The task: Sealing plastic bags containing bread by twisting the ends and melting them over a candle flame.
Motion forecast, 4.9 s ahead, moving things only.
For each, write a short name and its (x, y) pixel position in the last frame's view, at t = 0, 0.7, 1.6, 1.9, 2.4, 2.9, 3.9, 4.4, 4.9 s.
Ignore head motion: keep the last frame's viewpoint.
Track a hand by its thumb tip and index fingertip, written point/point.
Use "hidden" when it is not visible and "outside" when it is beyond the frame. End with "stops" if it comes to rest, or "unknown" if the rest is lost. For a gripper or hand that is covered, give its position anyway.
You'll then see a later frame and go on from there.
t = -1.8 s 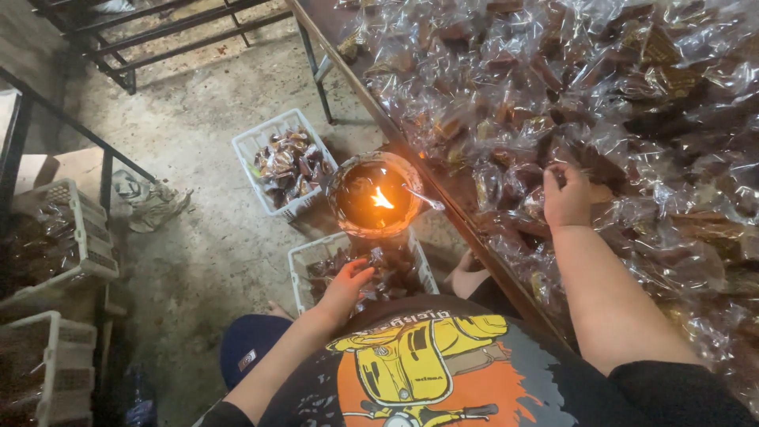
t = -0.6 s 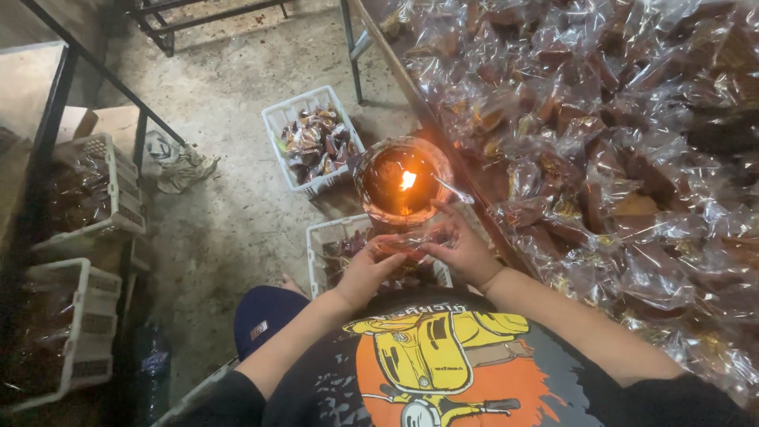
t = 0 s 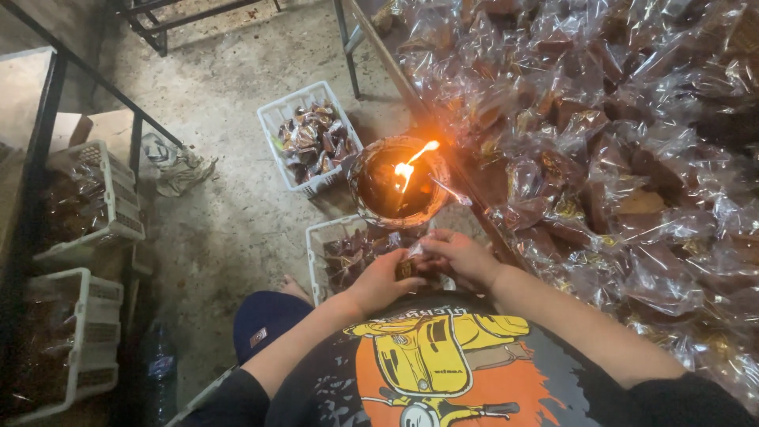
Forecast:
bread in clear plastic bag: (412, 261) (400, 237) (388, 256) hidden hidden hidden hidden hidden hidden
bread in clear plastic bag: (521, 213) (521, 213) (521, 213) (514, 206) (397, 259) (396, 252) (396, 258) (406, 264) (400, 242)
left hand: (428, 288)/(417, 265) (398, 216)/(414, 232) (386, 254)/(361, 247) (394, 261)/(387, 252) (384, 252)/(386, 234) (396, 256)/(388, 231) (383, 247)/(381, 245) (421, 286)/(417, 265) (401, 240)/(413, 244)
right hand: (420, 243)/(421, 243) (440, 215)/(434, 217) (433, 237)/(435, 225) (513, 199)/(513, 195) (438, 222)/(430, 226) (411, 256)/(413, 253) (417, 243)/(422, 247) (404, 245)/(408, 230) (452, 206)/(443, 208)

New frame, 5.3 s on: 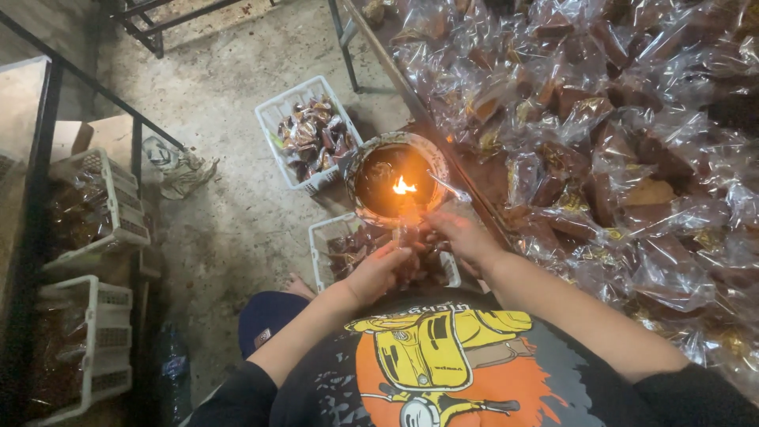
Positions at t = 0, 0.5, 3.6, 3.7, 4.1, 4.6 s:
bread in clear plastic bag: (408, 240) (404, 269) hidden hidden hidden hidden
bunch of bagged bread: hidden hidden (630, 134) (622, 150) (622, 177) (622, 168)
left hand: (415, 248)/(423, 245) (407, 272)/(396, 246) unknown
right hand: (424, 214)/(419, 219) (408, 253)/(419, 257) (639, 128)/(625, 128) (654, 150)/(616, 148) (652, 184)/(627, 157) (659, 186)/(690, 129)

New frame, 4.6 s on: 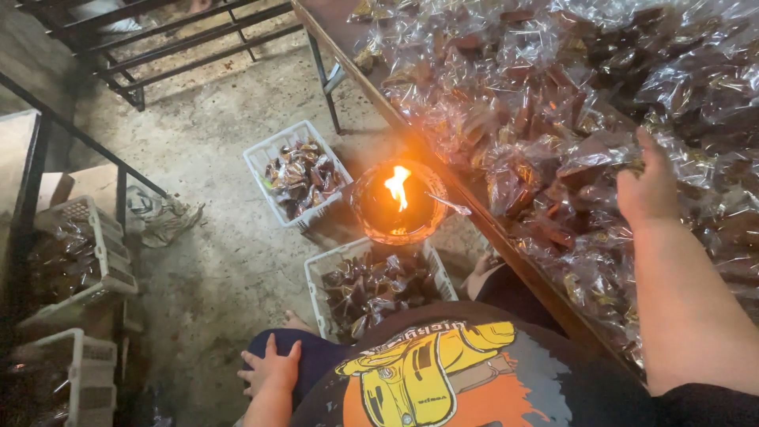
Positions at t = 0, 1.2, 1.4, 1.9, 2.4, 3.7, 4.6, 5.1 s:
bread in clear plastic bag: hidden hidden hidden hidden hidden (413, 267) (418, 268) (432, 267)
left hand: (298, 339)/(269, 339) (302, 330)/(280, 327) (301, 333)/(283, 330) (299, 337)/(282, 334) (293, 337)/(276, 334) (395, 267)/(392, 260) (405, 274)/(401, 255) (444, 279)/(439, 275)
right hand: (624, 176)/(639, 131) (505, 253)/(519, 244) (510, 256)/(521, 249) (513, 262)/(524, 250) (505, 253)/(519, 241) (423, 260)/(413, 254) (431, 254)/(430, 256) (433, 251)/(428, 250)

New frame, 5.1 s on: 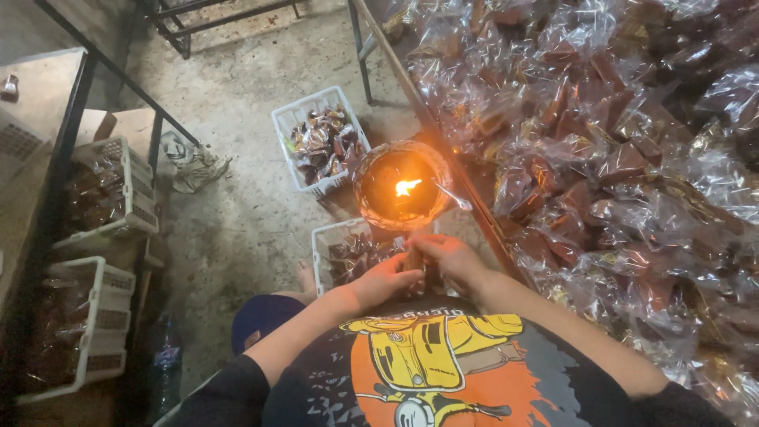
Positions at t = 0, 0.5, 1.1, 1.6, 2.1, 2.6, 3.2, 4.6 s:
bread in clear plastic bag: (414, 257) (401, 238) (403, 271) hidden hidden hidden hidden hidden
bread in clear plastic bag: hidden hidden hidden (530, 175) (400, 266) (396, 264) (408, 260) (388, 263)
left hand: (423, 272)/(422, 267) (405, 229)/(416, 245) (399, 264)/(399, 256) (378, 260)/(373, 251) (399, 282)/(393, 245) (378, 254)/(375, 254) (424, 277)/(421, 268) (384, 256)/(374, 246)
right hand: (415, 242)/(413, 240) (444, 223)/(436, 226) (406, 254)/(416, 262) (516, 182)/(529, 168) (413, 247)/(416, 233) (411, 259)/(414, 254) (401, 255)/(403, 252) (440, 220)/(442, 220)

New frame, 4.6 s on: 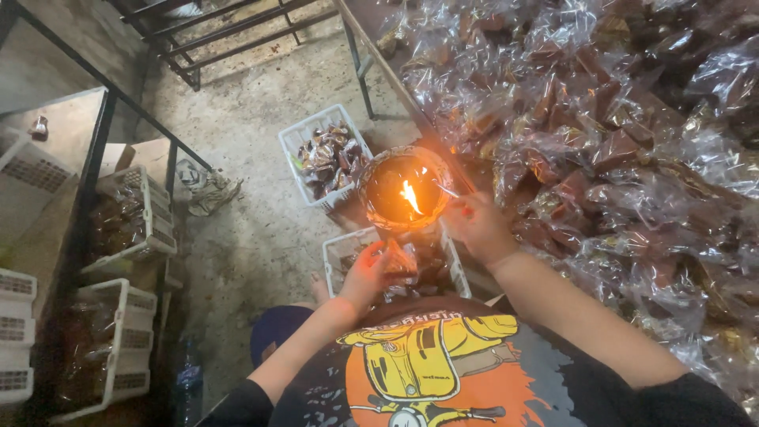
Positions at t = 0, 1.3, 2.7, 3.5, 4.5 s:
bread in clear plastic bag: (516, 184) (404, 260) (403, 255) (399, 253) (410, 234)
left hand: (393, 253)/(383, 246) (396, 262)/(386, 240) (405, 263)/(401, 248) (385, 246)/(381, 242) (417, 229)/(425, 241)
right hand: (444, 214)/(447, 214) (417, 255)/(422, 211) (418, 249)/(405, 248) (416, 245)/(421, 246) (437, 221)/(439, 214)

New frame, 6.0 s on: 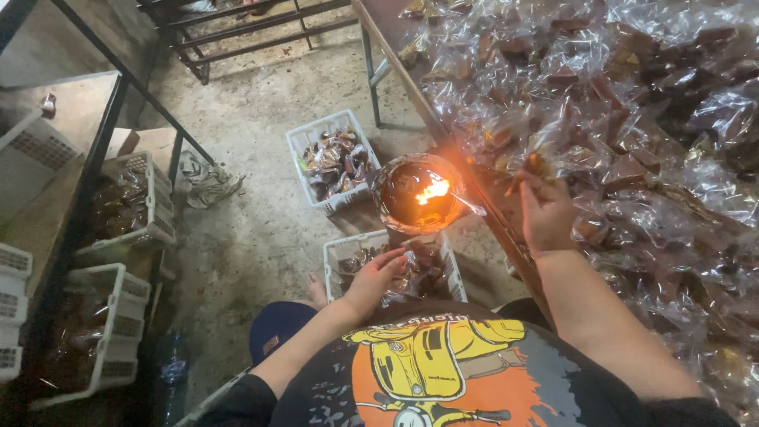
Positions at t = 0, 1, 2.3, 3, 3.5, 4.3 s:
bread in clear plastic bag: (528, 160) (417, 253) (435, 254) (434, 259) (412, 237) (411, 268)
left hand: (401, 259)/(402, 247) (406, 265)/(391, 238) (433, 287)/(432, 266) (444, 281)/(449, 261) (411, 235)/(423, 244) (410, 259)/(402, 250)
right hand: (516, 186)/(521, 178) (427, 260)/(425, 253) (458, 218)/(458, 230) (432, 247)/(430, 251) (475, 216)/(468, 217) (443, 238)/(441, 244)

